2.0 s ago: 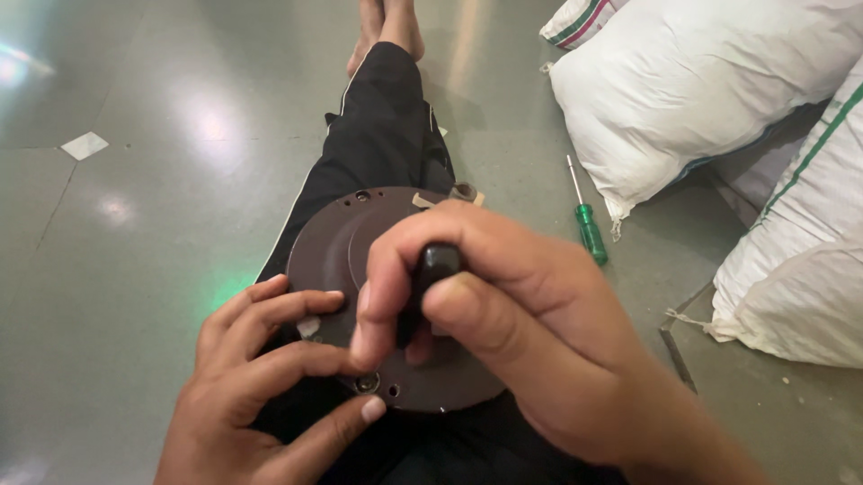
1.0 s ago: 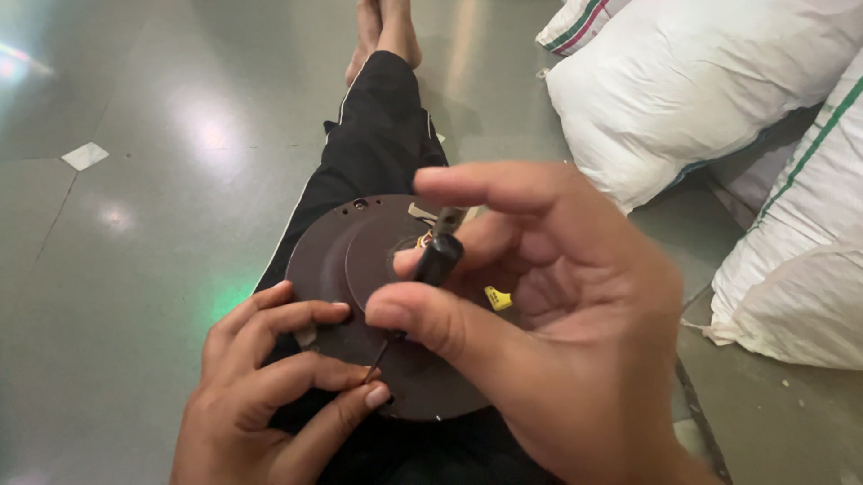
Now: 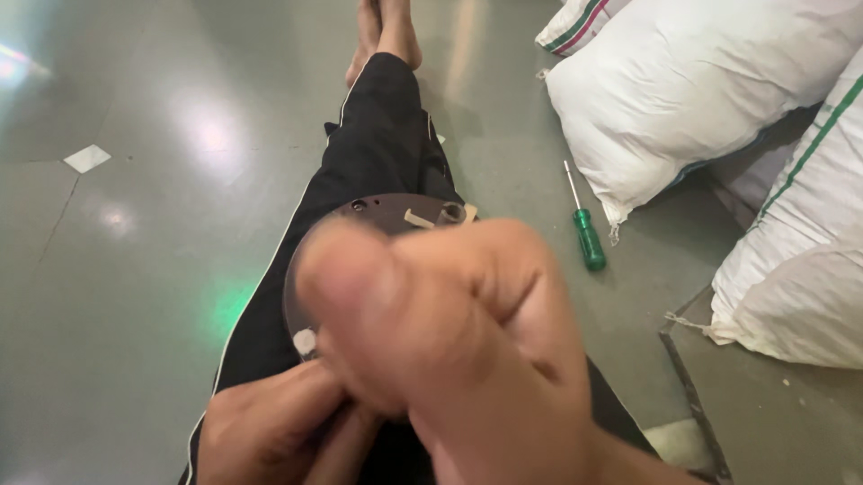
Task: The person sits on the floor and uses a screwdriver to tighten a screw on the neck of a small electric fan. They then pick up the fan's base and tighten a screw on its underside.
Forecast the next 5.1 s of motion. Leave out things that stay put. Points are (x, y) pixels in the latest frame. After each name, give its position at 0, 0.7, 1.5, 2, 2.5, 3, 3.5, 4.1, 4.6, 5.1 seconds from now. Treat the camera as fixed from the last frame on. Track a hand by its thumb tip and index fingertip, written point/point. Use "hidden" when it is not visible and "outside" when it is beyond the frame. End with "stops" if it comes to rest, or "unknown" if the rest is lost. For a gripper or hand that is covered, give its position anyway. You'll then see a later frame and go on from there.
round brown fan motor with yellow capacitor: (392, 302) (409, 307) (411, 315) (551, 317) (473, 320) (379, 264) (409, 271) (401, 260) stops
black-handled screwdriver: (386, 285) (351, 261) (411, 268) (597, 304) (489, 296) (447, 214) (403, 227) (417, 246) (427, 250) (413, 243)
left hand: (380, 393)/(386, 369) (371, 352)/(370, 330) (433, 449)/(331, 255) (365, 253)/(393, 265) (374, 251)/(411, 299) (335, 194)/(326, 224) (346, 263)/(334, 227) (355, 314)/(359, 332) (370, 334)/(366, 337) (370, 336)/(360, 334)
right hand: (319, 244)/(440, 391) (317, 263)/(348, 225) (456, 194)/(403, 182) (664, 215)/(574, 199) (491, 206)/(442, 213) (434, 142)/(399, 158) (434, 170)/(420, 184) (425, 253)/(421, 241) (439, 252)/(432, 243) (430, 261)/(421, 245)

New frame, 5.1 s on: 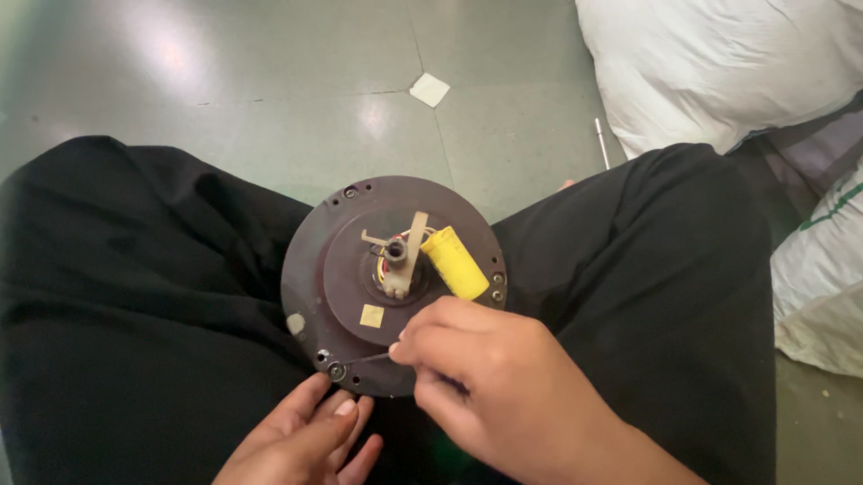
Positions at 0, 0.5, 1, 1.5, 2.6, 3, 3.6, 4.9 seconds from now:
round brown fan motor with yellow capacitor: (394, 284) (395, 283) (395, 282) (398, 283) (396, 270) (395, 296) (402, 298) (391, 263)
black-handled screwdriver: (394, 354) (389, 363) (389, 364) (390, 366) hidden hidden (409, 360) (536, 327)
left hand: (347, 402)/(338, 379) (352, 399)/(341, 376) (358, 396)/(356, 370) (355, 393)/(348, 378) (363, 377)/(379, 358) (313, 365)/(312, 337) (379, 239)/(319, 221) (343, 186)/(342, 207)
right hand: (423, 384)/(407, 360) (424, 404)/(406, 382) (421, 402)/(411, 388) (417, 398)/(407, 380) (398, 394)/(393, 374) (374, 410)/(359, 400) (371, 380)/(382, 349) (504, 229)/(499, 238)

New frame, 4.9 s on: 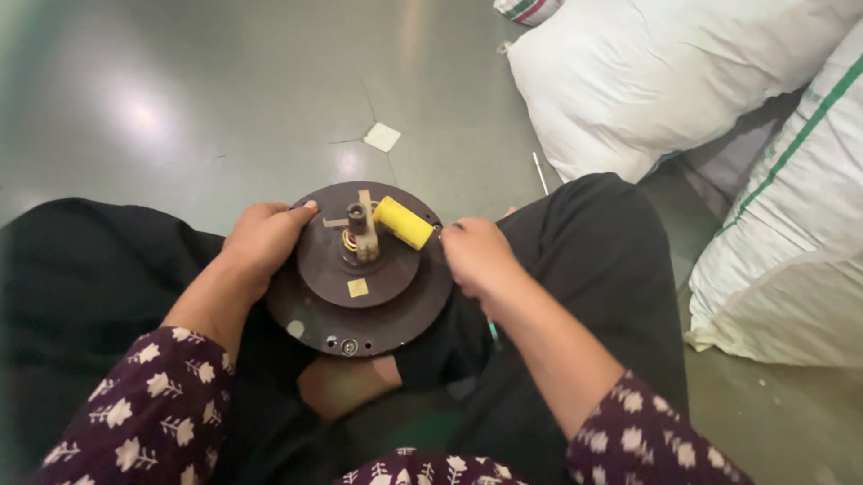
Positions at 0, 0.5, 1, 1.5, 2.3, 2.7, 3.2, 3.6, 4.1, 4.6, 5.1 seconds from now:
round brown fan motor with yellow capacitor: (357, 267) (362, 268) (328, 229) (344, 370) (318, 250) (287, 242) (267, 247) (281, 252) stops
black-handled screwdriver: (483, 307) (500, 268) (475, 128) (479, 275) (408, 272) (363, 309) (349, 330) (351, 299) (345, 311) hidden hidden
left hand: (312, 206)/(312, 226) (285, 166)/(275, 165) (175, 105)/(167, 132) (224, 288)/(212, 287) (291, 291)/(299, 298) (270, 297)/(286, 305) (284, 287)/(276, 285) (319, 291)/(295, 287) (316, 297)/(301, 302) (325, 302)/(307, 306) (325, 302)/(304, 301)
right hand: (447, 228)/(445, 238) (444, 194)/(464, 241) (402, 101)/(426, 144) (411, 255)/(442, 293) (430, 228)/(416, 265) (371, 315)/(375, 308) (348, 346)/(345, 301) (352, 299)/(346, 271) (348, 340)/(329, 298) (341, 328)/(331, 302) (346, 340)/(331, 304)

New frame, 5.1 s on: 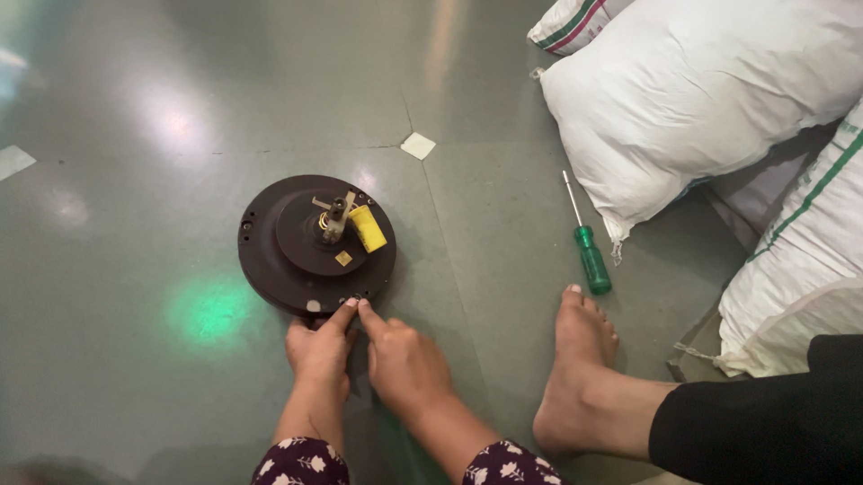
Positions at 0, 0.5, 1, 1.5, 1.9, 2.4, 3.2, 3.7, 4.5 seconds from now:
black-handled screwdriver: hidden hidden (401, 321) (396, 323) hidden hidden (376, 301) (376, 301) (382, 306)
right hand: (373, 341)/(361, 303) (367, 318)/(358, 300) (374, 302)/(376, 307) (366, 304)/(368, 311) (403, 287)/(396, 277) (377, 288)/(405, 272) (382, 292)/(397, 326) (390, 298)/(391, 292) (388, 299)/(409, 306)

